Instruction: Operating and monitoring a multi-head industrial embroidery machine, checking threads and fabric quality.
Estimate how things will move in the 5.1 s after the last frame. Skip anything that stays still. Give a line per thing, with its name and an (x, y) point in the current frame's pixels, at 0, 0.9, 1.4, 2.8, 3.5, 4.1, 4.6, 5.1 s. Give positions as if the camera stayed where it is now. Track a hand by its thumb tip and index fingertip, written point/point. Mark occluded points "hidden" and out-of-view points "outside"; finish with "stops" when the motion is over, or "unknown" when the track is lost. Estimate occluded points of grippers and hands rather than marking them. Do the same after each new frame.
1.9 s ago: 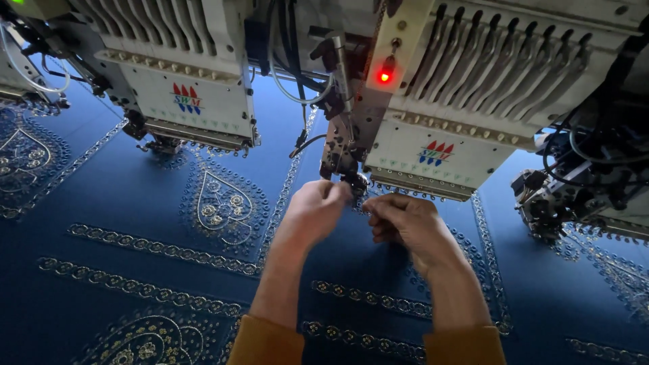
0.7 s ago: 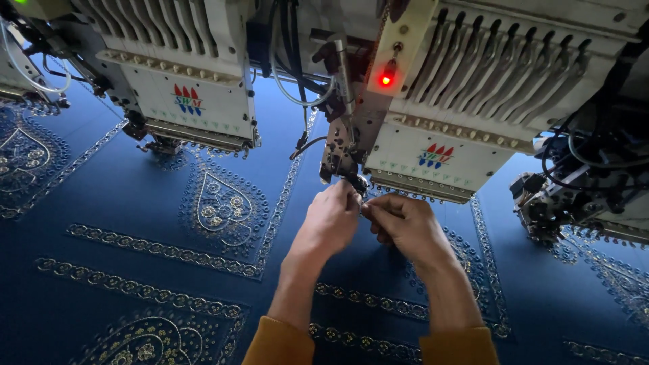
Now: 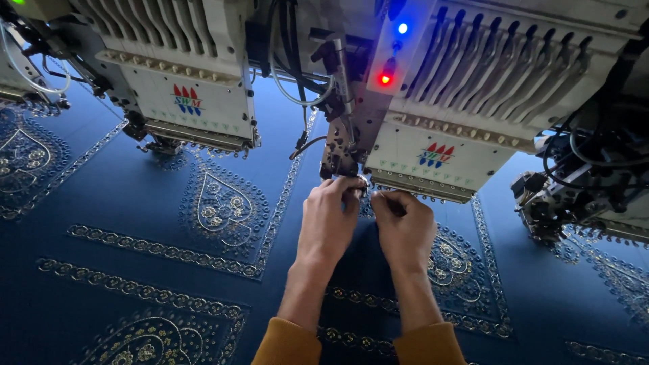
thin embroidery thread: (367, 191) (368, 190) (369, 189) (320, 182) (326, 192) (367, 227) (357, 204) hidden
left hand: (354, 191)/(362, 185) (351, 196)/(369, 176) (358, 195)/(371, 174) (209, 209)/(213, 198) (278, 211)/(276, 215) (347, 286)/(352, 281) (342, 232)/(341, 235) (349, 245)/(357, 253)
right hand: (377, 192)/(379, 191) (378, 191)/(379, 191) (377, 191)/(378, 190) (376, 215)/(374, 189) (382, 206)/(376, 186) (368, 199)/(368, 227) (398, 167)/(393, 164) (381, 193)/(375, 202)

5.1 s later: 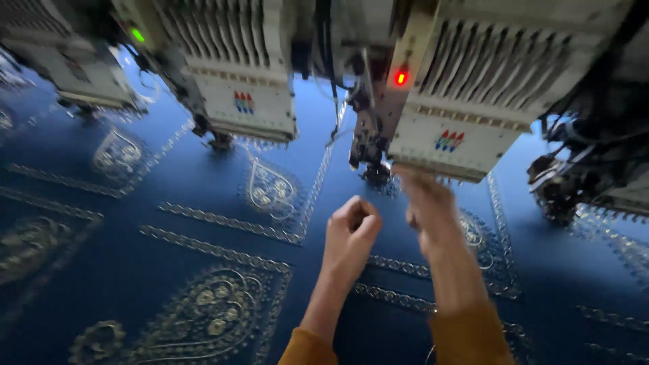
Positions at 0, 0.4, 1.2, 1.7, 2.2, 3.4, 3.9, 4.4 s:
left hand: (374, 217)/(381, 223) outside unknown
right hand: (400, 174)/(396, 182) (452, 297)/(414, 269) unknown

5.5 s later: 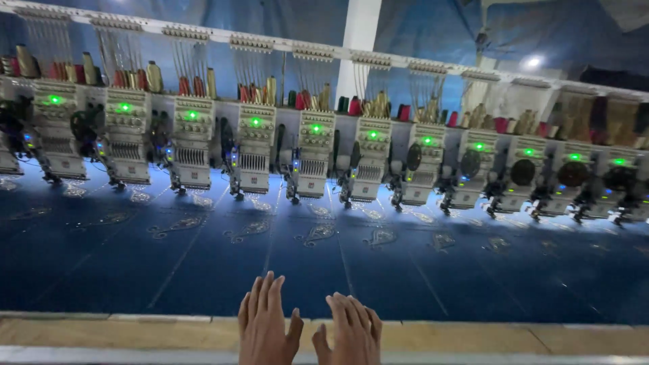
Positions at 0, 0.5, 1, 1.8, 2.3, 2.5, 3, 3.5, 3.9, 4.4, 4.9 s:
left hand: (299, 303)/(281, 277) (304, 237)/(300, 226) (301, 242)/(301, 241) (294, 221)/(299, 225) (295, 241)/(297, 244) (295, 238)/(297, 240) (299, 234)/(301, 237) (297, 227)/(294, 224) (293, 217)/(297, 215) (294, 222)/(297, 225) (296, 219)/(296, 224)
right hand: (320, 321)/(329, 297) (332, 243)/(333, 233) (319, 248)/(317, 242) (306, 235)/(304, 237) (310, 232)/(309, 233) (311, 230)/(310, 232) (311, 232)/(310, 231) (305, 225)/(306, 223) stops

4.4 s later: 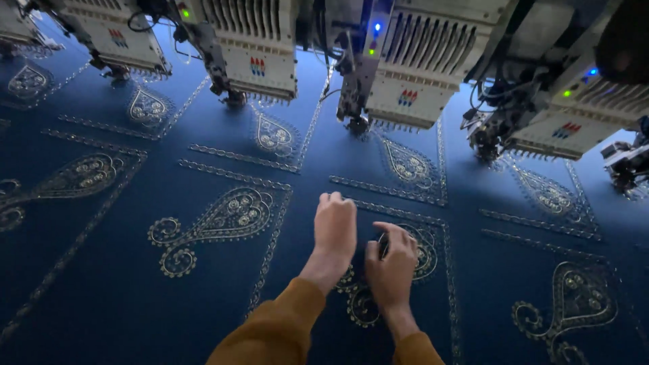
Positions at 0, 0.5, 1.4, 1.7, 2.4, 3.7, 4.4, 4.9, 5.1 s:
left hand: (341, 210)/(348, 217) (348, 200)/(345, 211) (334, 200)/(330, 200) (341, 185)/(335, 196) (341, 184)/(342, 193) (328, 294)/(324, 297) (326, 303)/(332, 312) (318, 267)/(321, 281) (315, 290)/(321, 304)
right hand: (375, 243)/(376, 225) (382, 232)/(373, 209) (373, 219)/(372, 205) (368, 213)/(369, 200) (371, 214)/(370, 197) (367, 295)/(358, 268) (368, 313)/(355, 288) (372, 313)/(355, 288) (375, 314)/(357, 289)

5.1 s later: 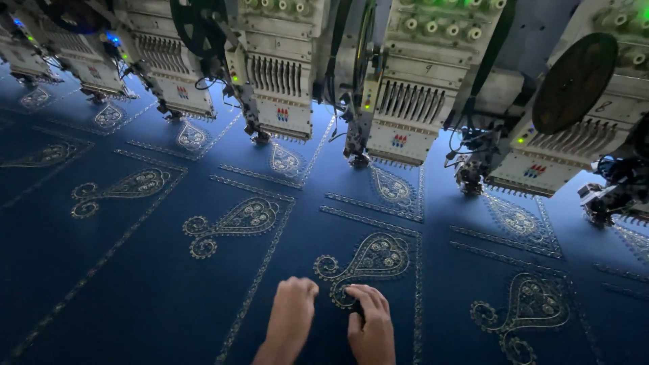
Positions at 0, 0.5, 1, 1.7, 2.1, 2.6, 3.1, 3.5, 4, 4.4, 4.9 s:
left hand: (312, 287)/(316, 299) (320, 296)/(323, 309) (307, 277)/(308, 284) (298, 281)/(305, 283) (302, 281)/(307, 282) (300, 278)/(302, 284) (299, 279)/(301, 285) (301, 284)/(302, 288) outside outside unknown
right hand: (360, 310)/(347, 289) (356, 310)/(348, 291) (347, 314)/(337, 292) (341, 266)/(342, 270) (337, 261)/(337, 265) (330, 270)/(330, 270) (327, 271)/(327, 269) (324, 288)/(321, 294) outside outside unknown

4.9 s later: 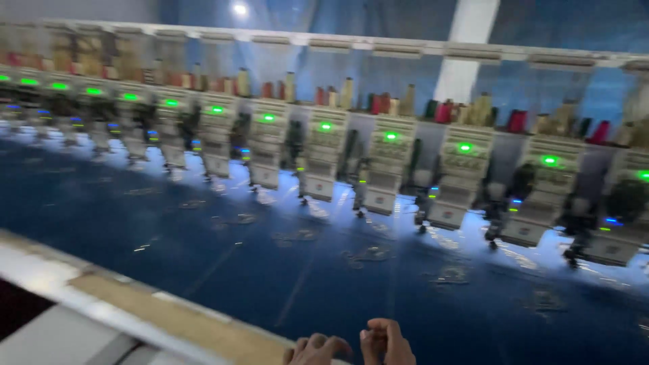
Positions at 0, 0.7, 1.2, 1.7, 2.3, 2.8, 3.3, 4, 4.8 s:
left hand: outside/(353, 356) outside outside (305, 328)/(294, 307) (329, 283)/(323, 273) (349, 272)/(346, 262) (357, 250)/(355, 244) (357, 244)/(359, 246) (347, 257)/(347, 256)
right hand: (360, 329)/(368, 325) outside outside (314, 326)/(317, 312) unknown

